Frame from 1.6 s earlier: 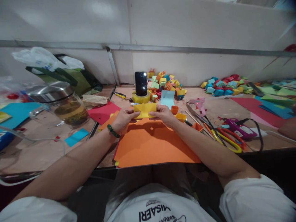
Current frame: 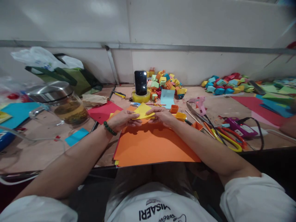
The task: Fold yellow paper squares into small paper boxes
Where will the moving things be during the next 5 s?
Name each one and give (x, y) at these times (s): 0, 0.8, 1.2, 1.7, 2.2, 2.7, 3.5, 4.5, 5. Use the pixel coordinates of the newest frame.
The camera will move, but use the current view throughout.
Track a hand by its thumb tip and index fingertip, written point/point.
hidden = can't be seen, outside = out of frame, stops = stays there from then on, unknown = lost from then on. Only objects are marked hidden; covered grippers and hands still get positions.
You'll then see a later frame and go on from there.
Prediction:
left hand: (142, 116)/(139, 118) (140, 112)/(137, 115) (139, 110)/(138, 112) (141, 110)/(139, 112) (142, 109)/(139, 111) (142, 111)/(139, 113) (144, 115)/(140, 118) (143, 112)/(143, 113) (146, 114)/(146, 118)
right hand: (151, 116)/(146, 112) (149, 114)/(152, 110) (148, 110)/(154, 108) (148, 109)/(154, 108) (148, 110)/(153, 110) (150, 112)/(153, 107) (147, 120)/(148, 112) (144, 119)/(145, 117) (144, 114)/(144, 113)

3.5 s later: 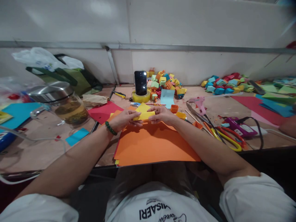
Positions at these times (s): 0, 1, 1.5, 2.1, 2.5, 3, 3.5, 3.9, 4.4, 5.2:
creased yellow origami paper: (145, 115) (145, 111) (146, 113) (146, 116) (147, 117) (148, 119) (145, 116) (144, 118) (144, 116) (149, 123)
left hand: (144, 114)/(140, 118) (143, 112)/(143, 113) (146, 114)/(146, 117) (144, 116)/(146, 118) (144, 115)/(145, 120) (145, 112)/(141, 118) (144, 114)/(138, 116) (145, 119)/(142, 116) (145, 119)/(140, 119) (146, 125)/(145, 121)
right hand: (147, 120)/(148, 112) (144, 119)/(146, 116) (144, 114)/(144, 113) (144, 113)/(149, 116) (144, 112)/(149, 114) (144, 121)/(146, 119) (146, 119)/(148, 114) (146, 120)/(148, 115) (148, 114)/(150, 108) (155, 120)/(154, 118)

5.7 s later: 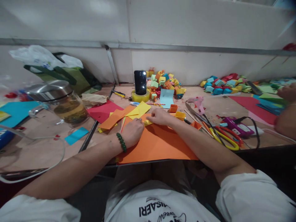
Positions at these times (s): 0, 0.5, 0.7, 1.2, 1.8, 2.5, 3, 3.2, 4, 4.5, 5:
right hand: (147, 119)/(152, 121) (153, 117)/(154, 117) (146, 118)/(152, 116) (153, 115)/(154, 113) (147, 119)/(149, 112) (151, 118)/(151, 109) (156, 121)/(149, 109) (153, 121)/(149, 109) (144, 120)/(150, 110) (147, 119)/(150, 110) (151, 119)/(147, 109)

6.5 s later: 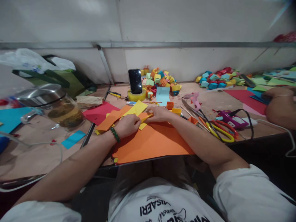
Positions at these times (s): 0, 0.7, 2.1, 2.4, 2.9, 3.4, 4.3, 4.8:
creased yellow origami paper: (144, 123) (146, 120) (142, 114) (143, 118) stops
left hand: (139, 120)/(139, 124) (142, 130)/(142, 132) (141, 118)/(139, 112) (139, 122)/(139, 120) (142, 124)/(145, 121) (141, 123)/(143, 125) (138, 127)/(139, 132) unknown
right hand: (145, 122)/(146, 112) (148, 124)/(144, 109) (146, 112)/(140, 102) (146, 115)/(140, 107) (144, 116)/(142, 111) (146, 120)/(142, 106) (153, 117)/(143, 112) (151, 116)/(144, 110)

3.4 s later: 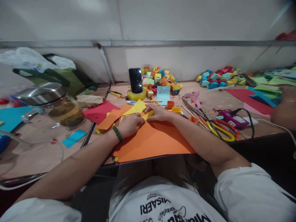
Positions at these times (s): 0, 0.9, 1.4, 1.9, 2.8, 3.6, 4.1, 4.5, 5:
creased yellow origami paper: (146, 117) (145, 117) (145, 117) (145, 120) (138, 113) (141, 111) (142, 111) (138, 109) (140, 103)
left hand: (142, 122)/(143, 124) (139, 126)/(139, 131) unknown
right hand: (147, 119)/(143, 105) (153, 116)/(144, 111) (152, 115)/(145, 109) (149, 113)/(148, 114) (141, 112)/(142, 103) (144, 107)/(146, 98) (145, 105)/(146, 93) (146, 114)/(141, 112) (144, 109)/(144, 102)

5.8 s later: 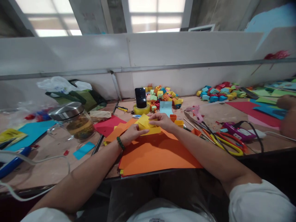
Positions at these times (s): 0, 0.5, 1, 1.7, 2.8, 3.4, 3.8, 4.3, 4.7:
creased yellow origami paper: (148, 126) (145, 125) (146, 123) (148, 129) (147, 125) (144, 124) (143, 124) (147, 124) (147, 131)
left hand: (150, 131)/(148, 130) (146, 127)/(145, 125) (140, 125)/(146, 120) (147, 126)/(145, 129) (144, 124)/(145, 122) (140, 118)/(141, 120) (143, 120)/(144, 119) (143, 121)/(143, 116) (144, 125)/(142, 115)
right hand: (148, 123)/(149, 119) (148, 126)/(148, 124) (153, 123)/(147, 122) (150, 125)/(150, 126) (149, 126)/(146, 114) (148, 126)/(149, 119) (148, 126)/(146, 116) (155, 119)/(152, 106) (152, 125)/(147, 114)

